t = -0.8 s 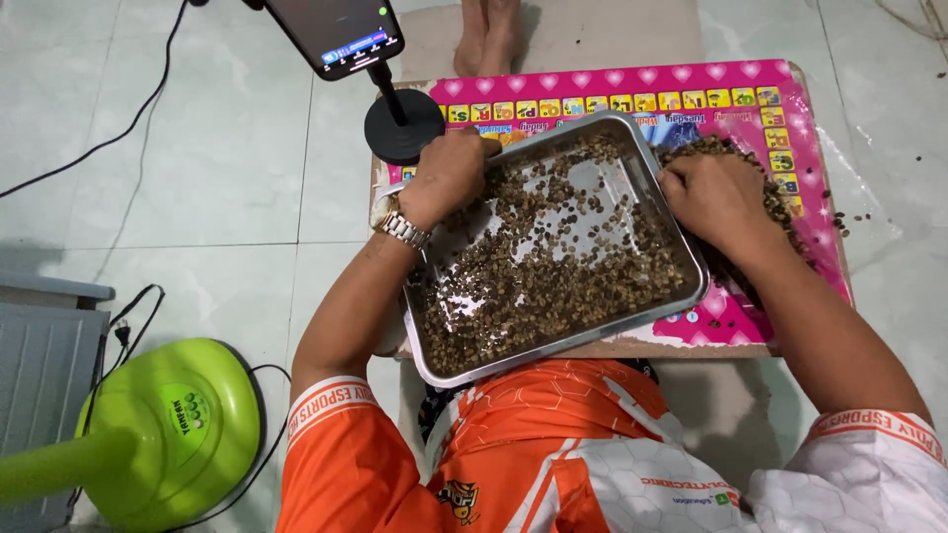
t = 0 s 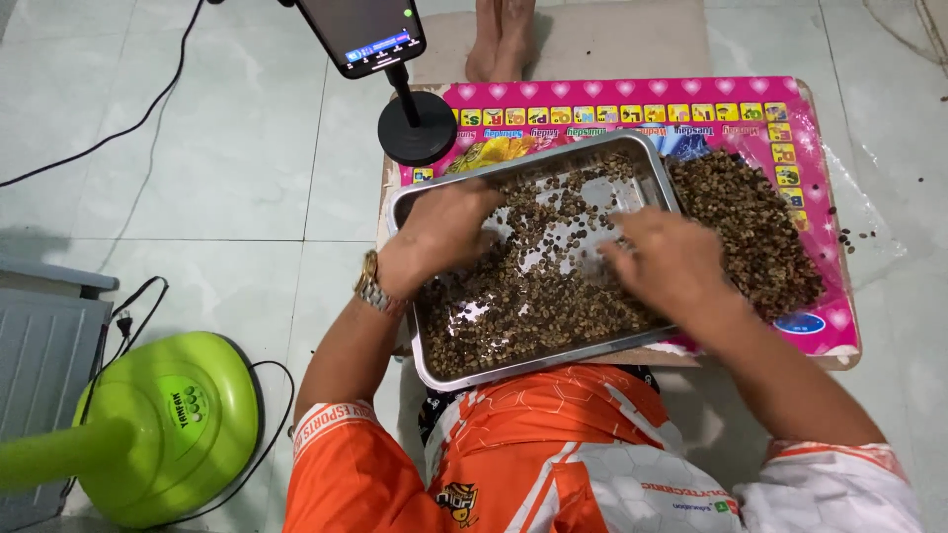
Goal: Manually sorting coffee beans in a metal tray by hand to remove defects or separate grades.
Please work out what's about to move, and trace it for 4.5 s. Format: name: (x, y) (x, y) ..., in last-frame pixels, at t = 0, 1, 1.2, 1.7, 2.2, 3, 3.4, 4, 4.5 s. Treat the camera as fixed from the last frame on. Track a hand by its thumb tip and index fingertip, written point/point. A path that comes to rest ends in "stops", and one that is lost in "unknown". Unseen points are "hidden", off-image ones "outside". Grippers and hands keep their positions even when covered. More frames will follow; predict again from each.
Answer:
small handful of coffee beans: hidden (516, 260) (525, 242) (548, 251) (575, 268) (554, 271) (693, 190) hidden hidden
left hand: (486, 232)/(496, 211) (507, 263)/(512, 263) (517, 243)/(520, 246) (542, 245)/(548, 235) (506, 289)/(519, 275) (535, 268)/(550, 263) (512, 265)/(515, 260) (500, 279)/(506, 268) (481, 216)/(486, 202)
right hand: (607, 238)/(613, 217) (545, 278)/(541, 274) (554, 265)/(551, 258) (565, 239)/(542, 241) (559, 280)/(553, 272) (556, 241)/(534, 257) (677, 207)/(662, 187) (594, 272)/(590, 261) (553, 287)/(550, 264)

